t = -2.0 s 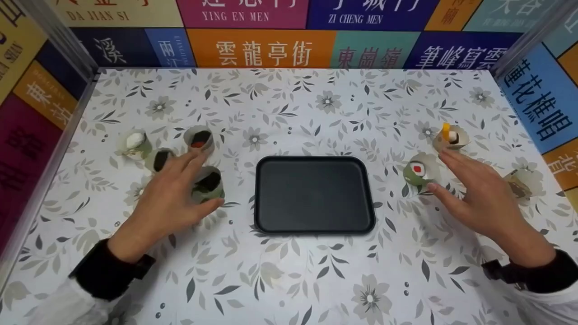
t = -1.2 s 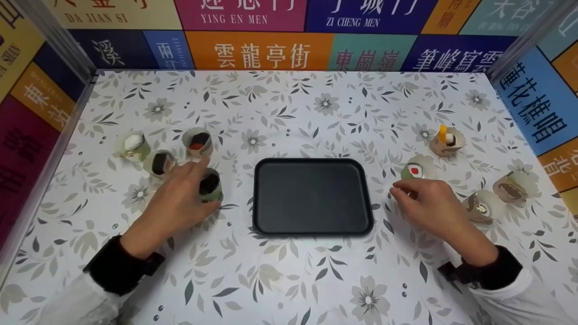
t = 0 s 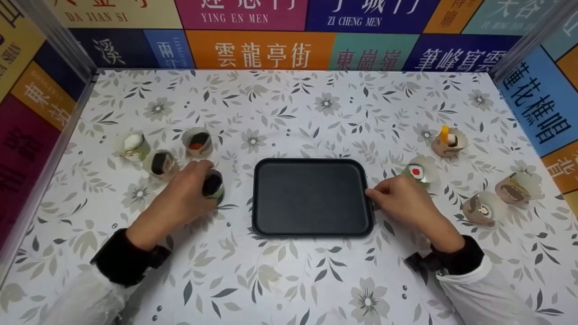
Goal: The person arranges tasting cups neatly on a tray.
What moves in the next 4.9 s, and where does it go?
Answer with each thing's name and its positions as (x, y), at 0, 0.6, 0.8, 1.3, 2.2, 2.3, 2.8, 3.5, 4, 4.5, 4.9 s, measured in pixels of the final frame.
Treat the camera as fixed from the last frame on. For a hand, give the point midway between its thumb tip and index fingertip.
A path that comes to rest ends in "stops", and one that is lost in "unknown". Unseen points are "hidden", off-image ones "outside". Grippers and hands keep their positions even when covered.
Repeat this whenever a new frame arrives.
green cup with seaweed-topped sushi: (212, 186) (230, 174) (239, 170) (260, 161) (268, 167) stops
left hand: (218, 181) (239, 168) (248, 162) (267, 155) (275, 164) (275, 165) (274, 165) (263, 160) (235, 153) (174, 158) (168, 156)

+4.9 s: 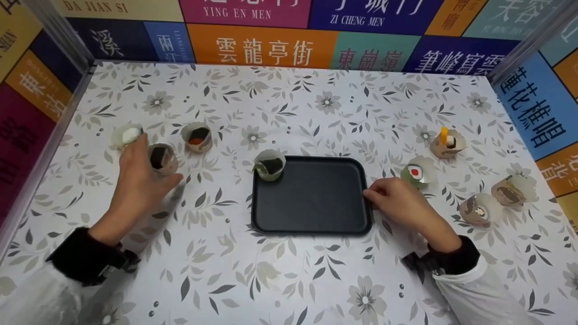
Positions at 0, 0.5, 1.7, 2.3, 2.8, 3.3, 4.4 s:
paper cup with seaweed and pale sushi: (162, 160) (163, 158) (168, 157) (166, 151) (190, 144) (220, 142) (294, 143)
left hand: (167, 150) (168, 149) (175, 154) (175, 148) (200, 139) (231, 138) (303, 138)

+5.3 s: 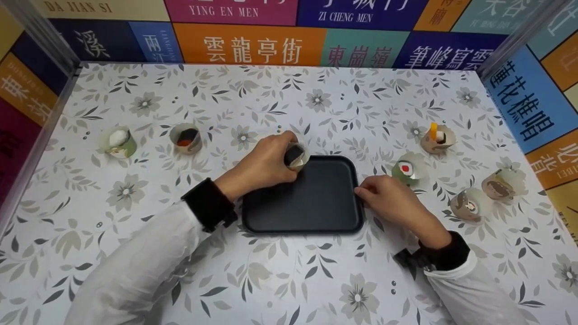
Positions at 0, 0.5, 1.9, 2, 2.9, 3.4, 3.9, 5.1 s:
paper cup with orange roe sushi: (186, 139) (186, 139) (186, 139) (186, 139) (186, 139) (186, 139) (189, 136) (202, 129)
left hand: (301, 156) (297, 161) (302, 158) (304, 153) (221, 123) (201, 120) (198, 130) (211, 127)

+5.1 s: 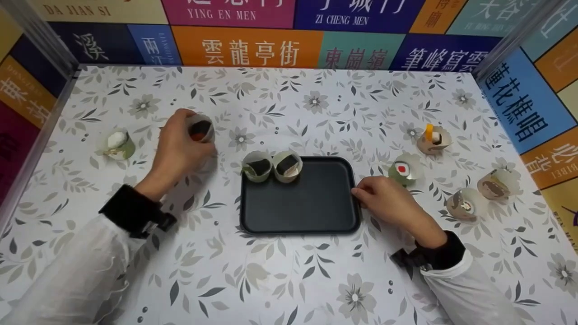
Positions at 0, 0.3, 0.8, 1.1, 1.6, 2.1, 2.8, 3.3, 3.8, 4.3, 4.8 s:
paper cup with orange roe sushi: (201, 130) (223, 129) (282, 124) (308, 130) (325, 145) (327, 158) (321, 166) (318, 165) stops
left hand: (209, 128) (233, 127) (294, 121) (318, 127) (331, 145) (332, 156) (326, 167) (322, 165) (325, 158) (291, 138) (194, 134)

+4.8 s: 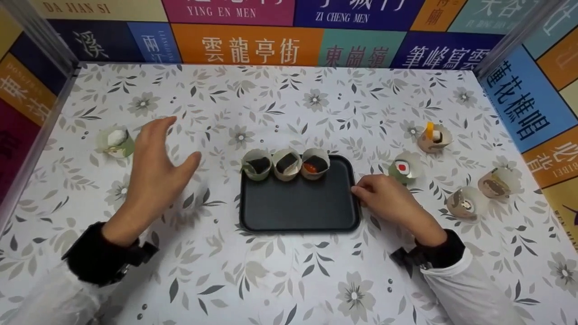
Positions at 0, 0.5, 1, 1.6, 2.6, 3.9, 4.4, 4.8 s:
green cup with white rice: (117, 142) (117, 142) (118, 139) (122, 139) (170, 125) (281, 125) (325, 133) (341, 134)
left hand: (193, 132) (124, 125) (126, 132) (133, 139) (183, 120) (290, 123) (330, 130) (346, 132)

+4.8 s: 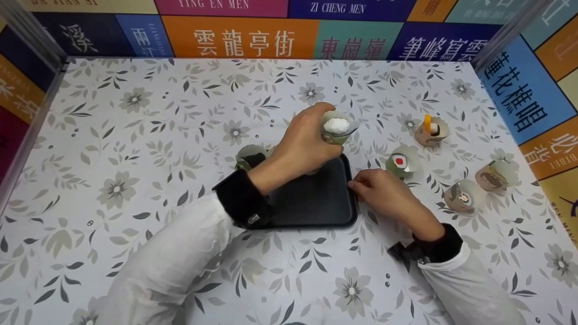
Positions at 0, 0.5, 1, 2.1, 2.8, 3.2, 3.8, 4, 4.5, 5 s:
green cup with white rice: (337, 128) (352, 132) (356, 146) (346, 156) (343, 159) (340, 160) stops
left hand: (343, 125) (357, 132) (358, 147) (349, 157) (344, 159) (344, 158) (326, 128) (299, 120) (247, 144) (231, 172)

